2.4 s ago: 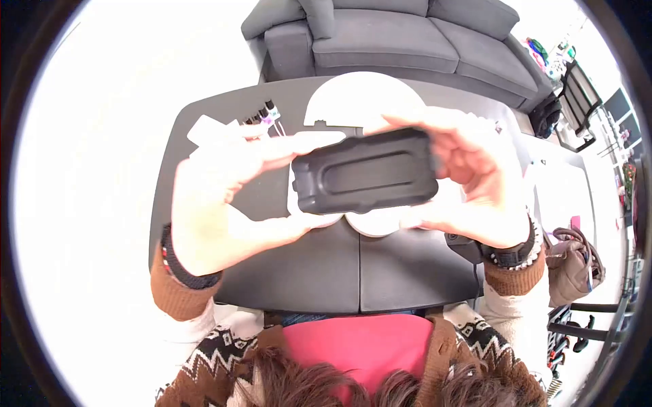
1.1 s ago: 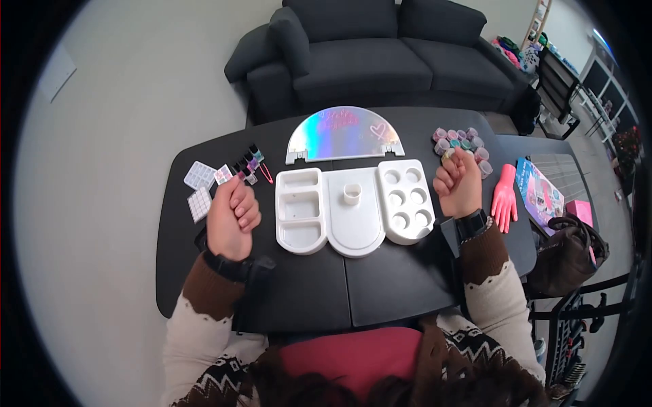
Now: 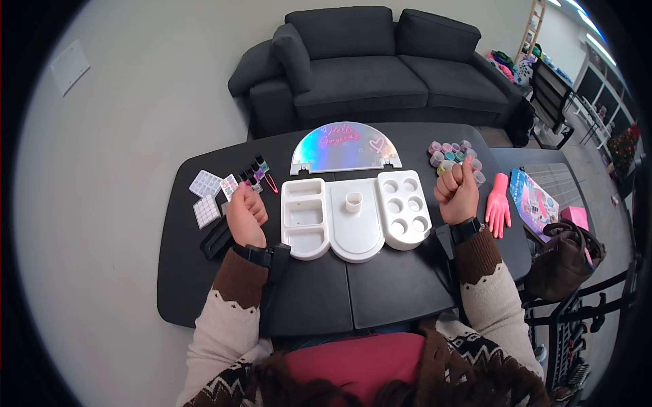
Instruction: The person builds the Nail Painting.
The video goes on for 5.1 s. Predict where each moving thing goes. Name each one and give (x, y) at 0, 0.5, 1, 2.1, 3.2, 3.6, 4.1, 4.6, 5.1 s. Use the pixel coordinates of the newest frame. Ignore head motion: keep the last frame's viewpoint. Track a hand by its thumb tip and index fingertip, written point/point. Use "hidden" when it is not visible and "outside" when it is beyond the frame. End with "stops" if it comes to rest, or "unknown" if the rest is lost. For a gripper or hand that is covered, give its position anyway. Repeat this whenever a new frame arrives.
holographic semicircular backboard: (344, 148) (344, 148) (355, 147) (350, 164) (335, 165) stops
left hand: (239, 179)/(243, 203) (275, 146)/(288, 152) (273, 143)/(283, 148) (286, 176)/(291, 169) (277, 195)/(280, 189) stops
right hand: (469, 152)/(462, 182) (419, 131)/(402, 143) (403, 149)/(399, 147) (404, 170)/(408, 171) (444, 143)/(444, 134) (384, 175)/(383, 166) (433, 145)/(430, 138) (456, 146)/(454, 139) (426, 149)/(423, 140)

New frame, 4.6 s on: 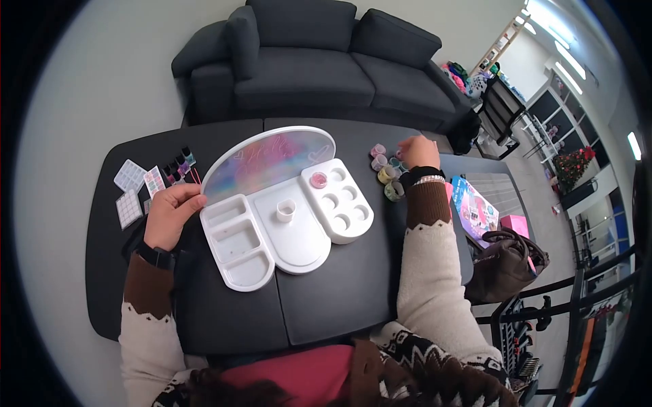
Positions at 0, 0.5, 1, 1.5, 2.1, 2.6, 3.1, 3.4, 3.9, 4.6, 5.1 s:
purple glitter jar: hidden (363, 158) (329, 173) stops
teal glitter jar: (394, 163) hidden hidden hidden (335, 197) (328, 201) stops
green glitter jar: hidden hidden hidden hidden hidden hidden hidden (388, 155) (347, 191) stops
silver glitter jar: hidden hidden hidden hidden hidden hidden hidden hidden hidden (398, 171) (344, 215)
right hand: (402, 152)/(401, 144) (375, 155)/(372, 145) (339, 172)/(337, 163) (396, 158)/(400, 154) (339, 202)/(336, 187) (350, 188)/(347, 176) (405, 166)/(404, 156) (388, 161)/(386, 146) (349, 194)/(346, 174) (402, 174)/(396, 163) (353, 216)/(349, 202)

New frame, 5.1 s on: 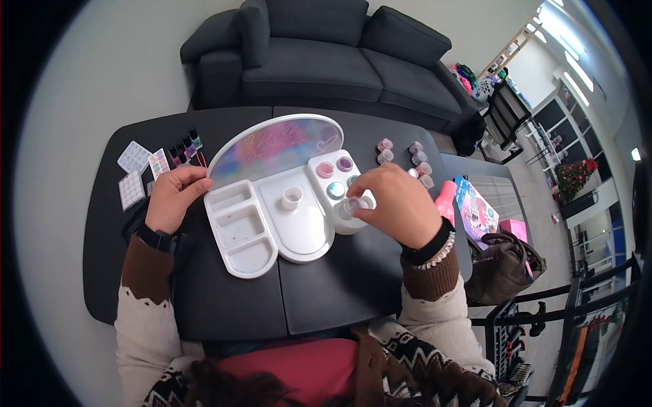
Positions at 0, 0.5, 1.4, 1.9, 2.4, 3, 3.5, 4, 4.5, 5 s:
holographic semicircular backboard: (276, 149) (275, 148) (275, 149) (298, 134) stops
silver glitter jar: (352, 205) (340, 219) stops
white glitter jar: (413, 174) (398, 183) (368, 201) (365, 213) (363, 225) stops
light pink nail polish bottle: (175, 157) (175, 157) (175, 157) (175, 157) (175, 157) (165, 141) (214, 196) stops
left hand: (208, 180)/(211, 175) (208, 180)/(211, 174) (208, 178)/(211, 174) (202, 168)/(206, 156) (152, 151)/(154, 143) (158, 139)/(156, 131) (204, 189)/(210, 177) (207, 187)/(210, 174) (192, 167)/(188, 150) (176, 133)/(167, 132)
right hand: (360, 207)/(357, 192) (395, 183)/(394, 173) (368, 205)/(371, 192) (369, 201)/(373, 194) (356, 197)/(366, 194) (363, 162)/(352, 173) (300, 196)/(291, 199) (354, 149)/(344, 151) (333, 182)/(322, 184) (320, 196)/(315, 195)

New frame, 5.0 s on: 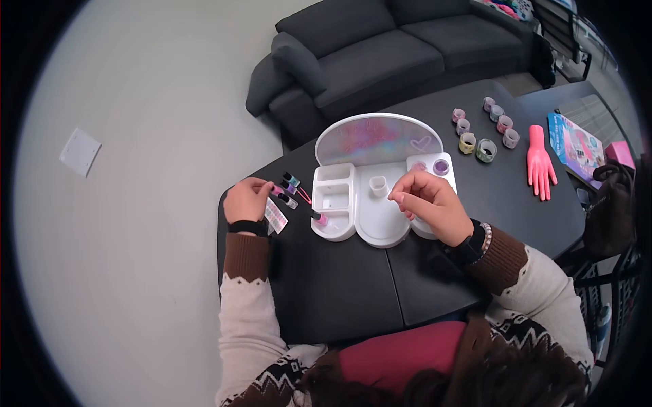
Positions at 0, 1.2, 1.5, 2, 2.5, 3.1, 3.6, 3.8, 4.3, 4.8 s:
hot pink nail polish bottle: (275, 189) (329, 218) stops
purple nail polish bottle: (289, 186) (289, 186) (288, 186) (339, 215) stops
teal nail polish bottle: (292, 180) (292, 180) (292, 180) (292, 180) (294, 181) (328, 198) (341, 216) stops
left hand: (270, 182)/(263, 184) (284, 176)/(273, 170) (282, 180)/(276, 178) (332, 214)/(328, 204) (292, 174)/(283, 168) (325, 198)/(323, 186) (338, 215)/(338, 202) (341, 215)/(341, 203) (292, 199)/(284, 194) (286, 196)/(279, 188)
right hand: (396, 195)/(393, 195) (394, 199)/(392, 198) (394, 201)/(392, 200) (395, 199)/(393, 198) (443, 147)/(436, 148) (432, 154)/(433, 142) stops

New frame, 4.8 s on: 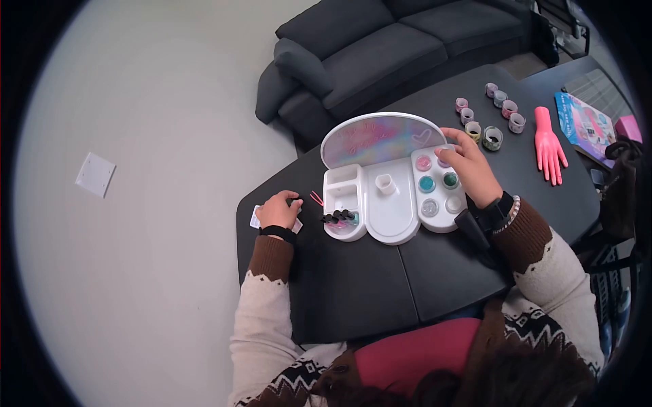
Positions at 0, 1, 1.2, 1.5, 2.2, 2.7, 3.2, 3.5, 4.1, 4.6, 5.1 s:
clear nail polish bottle: (295, 203) (340, 226) (338, 232) stops
pink tweezers: (317, 198) (317, 198) (317, 198) (317, 198) (312, 203) (333, 216) (352, 227) stops
left hand: (299, 200)/(292, 193) (335, 226)/(327, 217) (324, 213)/(314, 212) (308, 197)/(305, 189) (314, 207)/(309, 196) (348, 226)/(346, 219) (346, 233)/(346, 207) (276, 202)/(271, 184) (310, 206)/(321, 208) (307, 209)/(322, 216) (298, 210)/(308, 205)
right hand: (437, 148)/(437, 132) (436, 147)/(436, 133) (435, 148)/(435, 133) (437, 148)/(436, 133) (436, 147)/(436, 133) (436, 149)/(436, 134) (433, 154)/(436, 132) (438, 148)/(438, 132) (441, 153)/(461, 157) (441, 152)/(459, 156) (440, 144)/(443, 139)

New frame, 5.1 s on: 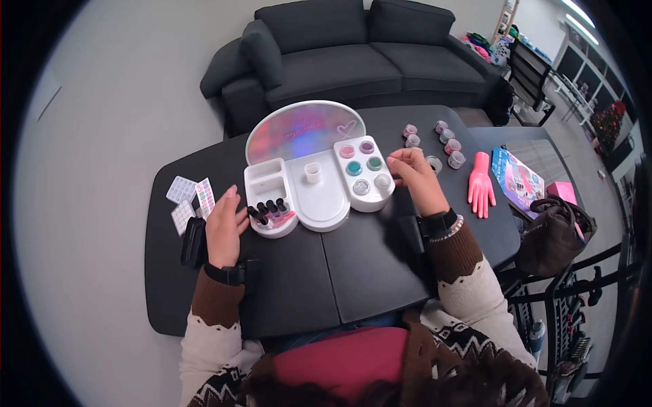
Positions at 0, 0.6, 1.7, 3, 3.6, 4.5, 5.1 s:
dark green nail tip ring: (434, 165) (434, 165) (366, 204) (361, 218) (366, 213) (370, 217) (352, 206)
yellow nail tip ring: (416, 156) (416, 156) (416, 156) (367, 219) (365, 213) (369, 216) (353, 205)
pale lilac nail tip ring: (413, 141) (413, 141) (413, 141) (413, 141) (413, 141) (406, 147) (363, 205)
left hand: (229, 188)/(236, 186) (358, 234)/(366, 221) (360, 202)/(354, 187) (353, 208)/(358, 200) (359, 209)/(360, 196) (356, 211)/(365, 202) (349, 209)/(346, 191)
right hand: (389, 157)/(391, 154) (430, 142)/(433, 138) (374, 229)/(372, 216) (377, 223)/(366, 209) (369, 227)/(359, 187) (402, 154)/(406, 143) (367, 212)/(361, 202)

